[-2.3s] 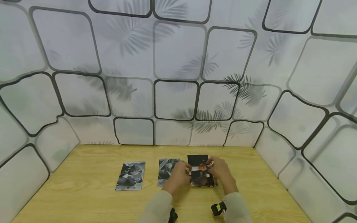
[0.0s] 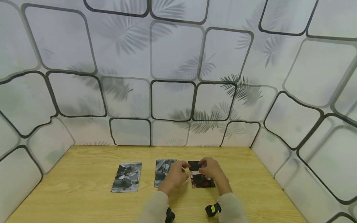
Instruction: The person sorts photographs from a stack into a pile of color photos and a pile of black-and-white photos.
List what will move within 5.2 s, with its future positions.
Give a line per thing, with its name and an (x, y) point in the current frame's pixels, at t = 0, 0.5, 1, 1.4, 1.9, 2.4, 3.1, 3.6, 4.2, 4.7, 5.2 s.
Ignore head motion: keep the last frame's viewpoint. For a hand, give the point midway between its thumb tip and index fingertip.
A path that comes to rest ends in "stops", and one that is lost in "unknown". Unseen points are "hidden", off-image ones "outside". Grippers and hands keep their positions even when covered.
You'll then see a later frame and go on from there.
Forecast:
grey black-and-white photo: (165, 172) (165, 172) (167, 173) (168, 173) (170, 173) (169, 174) (166, 174) (158, 175) (148, 175) (138, 174) (130, 174)
left hand: (189, 171) (169, 168) (161, 167) (161, 168) (162, 169) (161, 170) (157, 170) (149, 171) (138, 172) (129, 171) (122, 171)
right hand: (200, 167) (187, 168) (179, 169) (178, 170) (180, 170) (178, 170) (174, 171) (167, 172) (157, 171) (148, 171) (141, 172)

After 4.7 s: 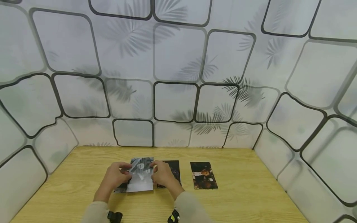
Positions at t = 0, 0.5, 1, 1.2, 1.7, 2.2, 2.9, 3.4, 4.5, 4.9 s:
grey black-and-white photo: (141, 175) (133, 174) (130, 176) stops
left hand: (132, 172) (125, 172) (122, 173) (123, 174) (122, 175) (124, 171) (148, 171) (156, 173) (162, 174) (158, 167)
right hand: (151, 172) (144, 172) (141, 174) (141, 175) (141, 177) (143, 176) (165, 172) (176, 172) (179, 171) (178, 169)

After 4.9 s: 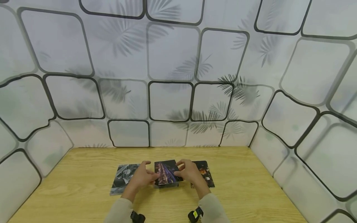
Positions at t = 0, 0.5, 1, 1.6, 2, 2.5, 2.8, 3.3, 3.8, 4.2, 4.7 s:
purple night city photo: (167, 172) (166, 171) (170, 170) (174, 167) (181, 169) (189, 171) (195, 172) (199, 173) stops
left hand: (155, 168) (155, 166) (159, 168) (166, 167) (173, 168) (181, 170) (187, 171) (190, 171) (191, 171) (192, 172) (193, 173)
right hand: (175, 168) (175, 169) (178, 166) (182, 164) (189, 166) (198, 167) (204, 169) (207, 169) (208, 171) stops

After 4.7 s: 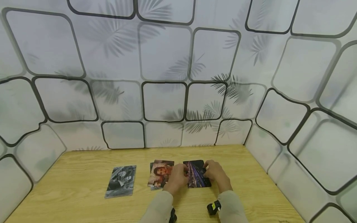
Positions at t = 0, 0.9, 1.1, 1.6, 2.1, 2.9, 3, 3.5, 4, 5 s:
reddish color portrait photo: (161, 174) (162, 174) (162, 174) (161, 174) (163, 174) (163, 174) (163, 174) (164, 169) (163, 169) (168, 170)
left hand: (189, 173) (160, 165) (154, 166) (152, 169) (153, 170) (156, 170) (156, 170) (157, 166) (156, 166) (160, 170)
right hand: (204, 172) (186, 170) (181, 169) (174, 168) stops

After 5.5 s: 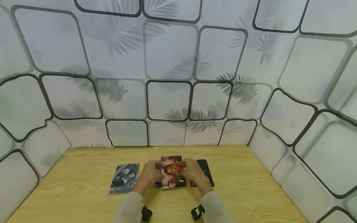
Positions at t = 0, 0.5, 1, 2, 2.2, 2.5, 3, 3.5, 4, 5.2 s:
reddish color portrait photo: (173, 172) (177, 173) (186, 174) (199, 174) stops
left hand: (165, 171) (169, 173) (178, 173) (189, 175) (189, 174) (191, 175) (191, 178) (192, 178) (185, 173) (160, 176)
right hand: (179, 169) (184, 172) (193, 172) (205, 171) (205, 171) (207, 172) (208, 173) (207, 172) (200, 166) (179, 176)

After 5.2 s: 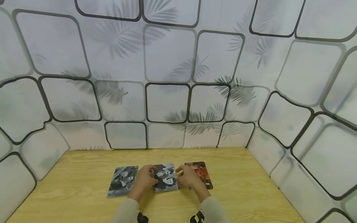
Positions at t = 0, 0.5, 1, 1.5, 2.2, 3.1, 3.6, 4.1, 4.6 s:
black-and-white photo of two faces: (166, 178) (164, 176) (158, 177) (150, 179) (137, 177) (123, 179) stops
left hand: (158, 175) (156, 177) (149, 177) (141, 179) (128, 177) (113, 178) (114, 180) stops
right hand: (176, 176) (173, 176) (168, 178) (160, 180) (148, 180) (135, 181) (135, 182) stops

